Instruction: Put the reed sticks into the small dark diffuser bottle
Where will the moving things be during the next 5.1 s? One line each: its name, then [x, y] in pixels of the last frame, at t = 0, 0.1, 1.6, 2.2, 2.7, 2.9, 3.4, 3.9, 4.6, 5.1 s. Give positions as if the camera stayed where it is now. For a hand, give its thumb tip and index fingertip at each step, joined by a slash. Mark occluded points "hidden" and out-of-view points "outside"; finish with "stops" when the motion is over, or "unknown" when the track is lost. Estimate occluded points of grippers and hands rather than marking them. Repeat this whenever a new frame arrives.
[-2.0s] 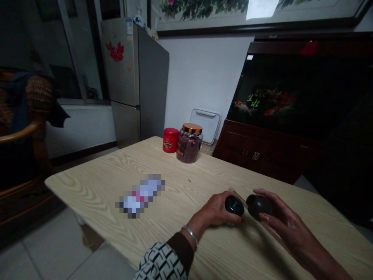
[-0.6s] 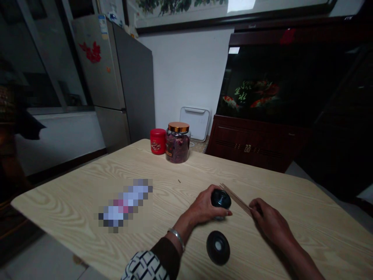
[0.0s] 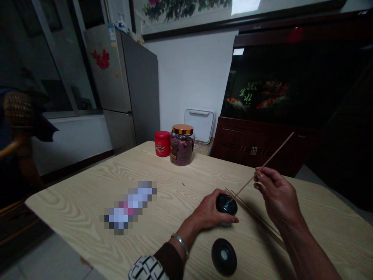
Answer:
thin reed stick: [261, 167] [259, 167] [233, 170] stops
thin reed stick: hidden hidden hidden [285, 165] [258, 167] [243, 174] stops
right hand: [255, 171]/[257, 169] [255, 171]/[256, 169] [259, 210]/[257, 213] [279, 169]/[282, 165] [250, 173]/[253, 171] [236, 183]/[238, 182] [253, 210]/[252, 210] stops

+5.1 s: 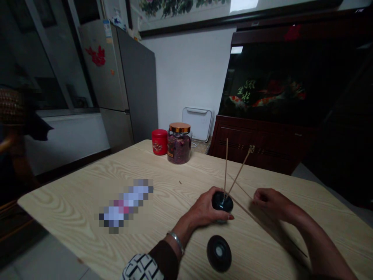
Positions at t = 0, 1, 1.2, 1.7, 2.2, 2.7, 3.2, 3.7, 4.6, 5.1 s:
thin reed stick: hidden hidden hidden hidden hidden [277, 162] [245, 167] [235, 169] hidden hidden
thin reed stick: hidden hidden hidden hidden hidden hidden hidden [257, 218] [267, 183] [264, 166]

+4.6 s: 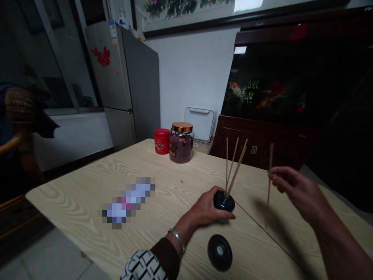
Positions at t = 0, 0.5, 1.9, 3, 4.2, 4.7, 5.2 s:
small dark diffuser bottle: [224, 204] [224, 204] [223, 204] [224, 204] [222, 179] [229, 182] [229, 182]
thin reed stick: [269, 184] [266, 166] hidden hidden hidden hidden hidden
thin reed stick: [265, 231] [265, 231] [253, 209] [240, 164] hidden hidden hidden
left hand: [236, 221]/[227, 195] [236, 221]/[226, 195] [236, 221]/[226, 195] [236, 221]/[227, 195] [220, 202]/[215, 184] [223, 179]/[219, 146] [231, 167]/[215, 104]
right hand: [268, 178]/[268, 177] [264, 166]/[267, 165] [253, 206]/[252, 208] [236, 178]/[237, 180] [224, 179]/[228, 174] [300, 171]/[296, 139] outside

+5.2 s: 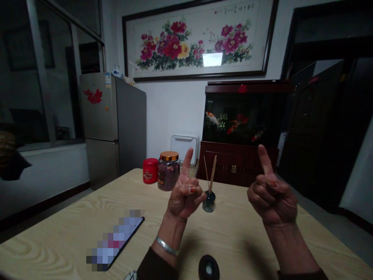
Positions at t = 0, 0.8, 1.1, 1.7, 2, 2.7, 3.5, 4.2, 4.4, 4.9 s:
small dark diffuser bottle: [209, 201] [207, 200] [206, 204] [206, 218] stops
round dark bottle lid: [209, 268] [209, 268] [209, 268] [209, 268] [209, 268] [209, 234] [210, 206] stops
bunch of reed sticks: [213, 173] [213, 173] [213, 173] [241, 171] [236, 219] [241, 231] stops
left hand: [198, 189]/[190, 151] [199, 207]/[198, 205] [206, 219]/[199, 198] [214, 234]/[208, 211] stops
right hand: [267, 181]/[260, 146] [208, 195]/[212, 188] [202, 204]/[206, 196] [232, 180]/[234, 186] [240, 227]/[241, 226] unknown

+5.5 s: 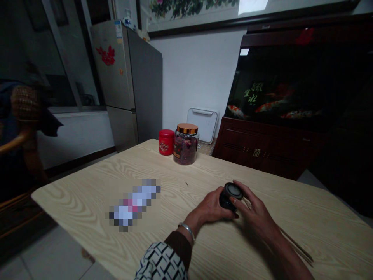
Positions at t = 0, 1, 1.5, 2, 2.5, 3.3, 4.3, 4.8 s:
small dark diffuser bottle: [228, 201] [242, 244] [266, 267] [266, 267] [266, 267] [241, 247] [243, 250] [245, 249]
round dark bottle lid: [234, 191] [248, 224] [270, 240] [270, 240] [270, 240] [250, 233] [252, 234] [252, 229]
left hand: [239, 220]/[233, 195] [225, 195]/[218, 196] [251, 152]/[232, 178] [229, 163]/[231, 198] [220, 181]/[219, 198] [253, 260]/[248, 230] stops
right hand: [233, 196]/[234, 182] [254, 227]/[250, 210] outside/[341, 221] outside [294, 202]/[288, 229] [250, 246]/[238, 212] [255, 263]/[232, 204] [249, 250]/[239, 205]

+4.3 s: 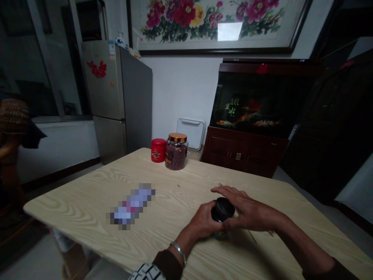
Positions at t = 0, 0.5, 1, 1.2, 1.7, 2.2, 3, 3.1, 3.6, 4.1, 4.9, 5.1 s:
small dark diffuser bottle: [220, 220] [221, 219] [221, 220] [220, 220] [221, 219] [214, 208] [214, 206] stops
round dark bottle lid: [224, 208] [225, 206] [225, 207] [226, 206] [228, 204] [233, 219] [226, 231] stops
thin reed stick: hidden hidden hidden hidden hidden hidden hidden hidden [241, 178] [238, 173] [210, 177] [210, 177]
left hand: [230, 229]/[226, 212] [230, 230]/[227, 211] [229, 231]/[227, 212] [229, 229]/[226, 212] [230, 229]/[226, 211] [222, 213]/[217, 197] stops
right hand: [226, 227]/[213, 193] [223, 219]/[218, 193] [224, 216]/[220, 202] [233, 219]/[217, 202] [226, 210]/[220, 197] [228, 221]/[234, 212] [239, 213]/[242, 215] [239, 212]/[242, 214] [238, 185]/[236, 182] [229, 180]/[229, 178] [239, 191]/[238, 195] [239, 203]/[239, 205]

